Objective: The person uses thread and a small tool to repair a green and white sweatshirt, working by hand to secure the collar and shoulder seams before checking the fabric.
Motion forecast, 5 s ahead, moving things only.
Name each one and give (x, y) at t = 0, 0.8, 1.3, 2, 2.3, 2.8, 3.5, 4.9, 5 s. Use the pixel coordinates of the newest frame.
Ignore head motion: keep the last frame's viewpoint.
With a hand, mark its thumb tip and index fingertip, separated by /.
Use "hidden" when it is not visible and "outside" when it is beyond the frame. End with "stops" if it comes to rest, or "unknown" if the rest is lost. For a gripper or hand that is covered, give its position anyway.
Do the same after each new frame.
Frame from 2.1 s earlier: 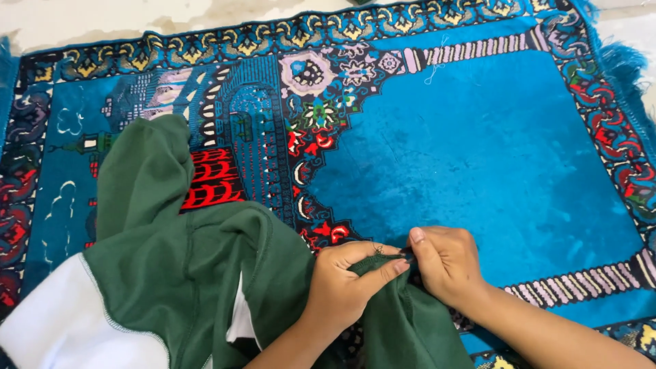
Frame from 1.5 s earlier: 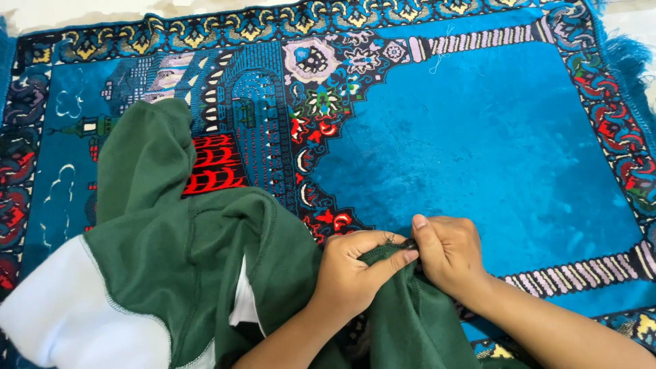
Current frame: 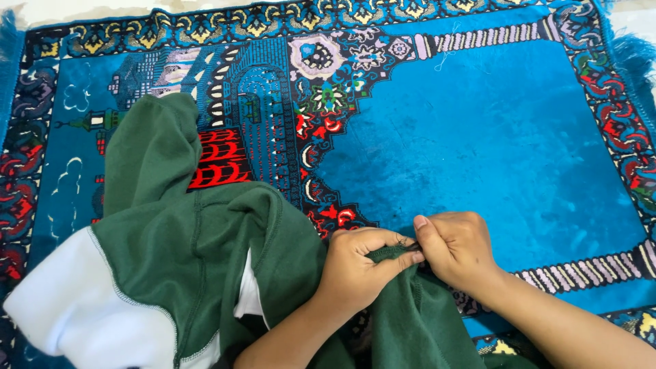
left hand: (423, 254)/(415, 246) (421, 253)/(415, 247) (418, 252)/(412, 249) (416, 252)/(410, 245) (419, 253)/(411, 247) (416, 253)/(411, 247) (417, 256)/(404, 248) stops
right hand: (420, 219)/(443, 253) (417, 219)/(436, 260) (415, 221)/(437, 259) (415, 222)/(436, 259) (414, 222)/(439, 260) (414, 221)/(431, 260) (414, 224)/(443, 260) (409, 228)/(437, 263) (409, 228)/(438, 262)

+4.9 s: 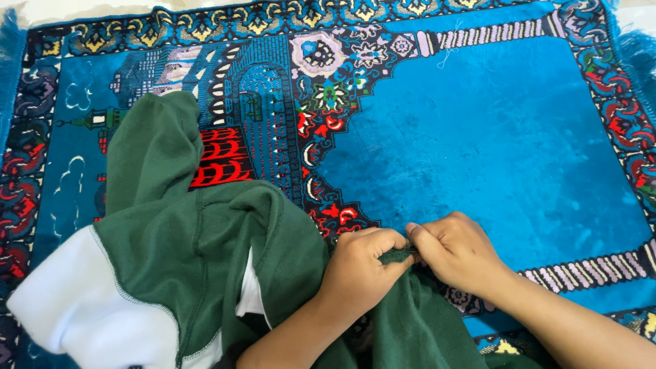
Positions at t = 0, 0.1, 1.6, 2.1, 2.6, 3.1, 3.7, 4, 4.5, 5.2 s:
small black thread snips: hidden hidden hidden hidden hidden (413, 247) (418, 240) (451, 209) (474, 243) (470, 243)
left hand: (413, 257)/(405, 250) (413, 257)/(404, 250) (417, 255)/(408, 248) (418, 255)/(405, 251) (417, 255)/(408, 249) (418, 256)/(408, 249) (419, 252)/(414, 241) (428, 263)/(417, 202) (424, 265)/(383, 179) (411, 246)/(412, 237)
right hand: (411, 228)/(439, 263) (411, 227)/(440, 262) (411, 225)/(439, 260) (410, 227)/(440, 261) (410, 226)/(435, 262) (410, 226)/(435, 263) (415, 215)/(448, 244) (479, 192)/(425, 214) (432, 279)/(421, 246) (419, 246)/(416, 228)

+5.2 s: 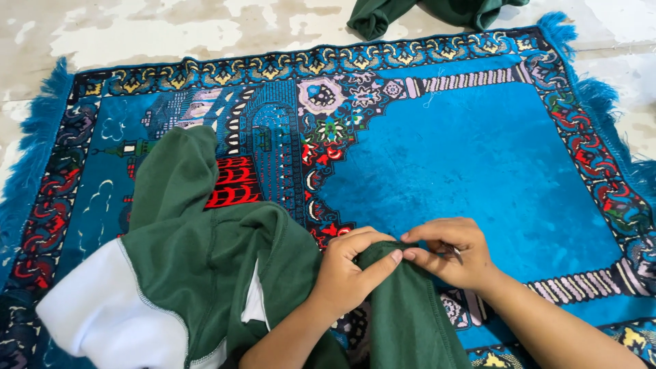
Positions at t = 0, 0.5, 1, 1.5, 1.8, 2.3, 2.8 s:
small black thread snips: (451, 251) (441, 232) (411, 242) (407, 247) stops
right hand: (408, 255)/(405, 239) (416, 229)/(409, 235) (419, 223)/(433, 254) (415, 226)/(435, 257) (414, 226)/(433, 256) (411, 228)/(431, 260) (407, 230)/(431, 263)

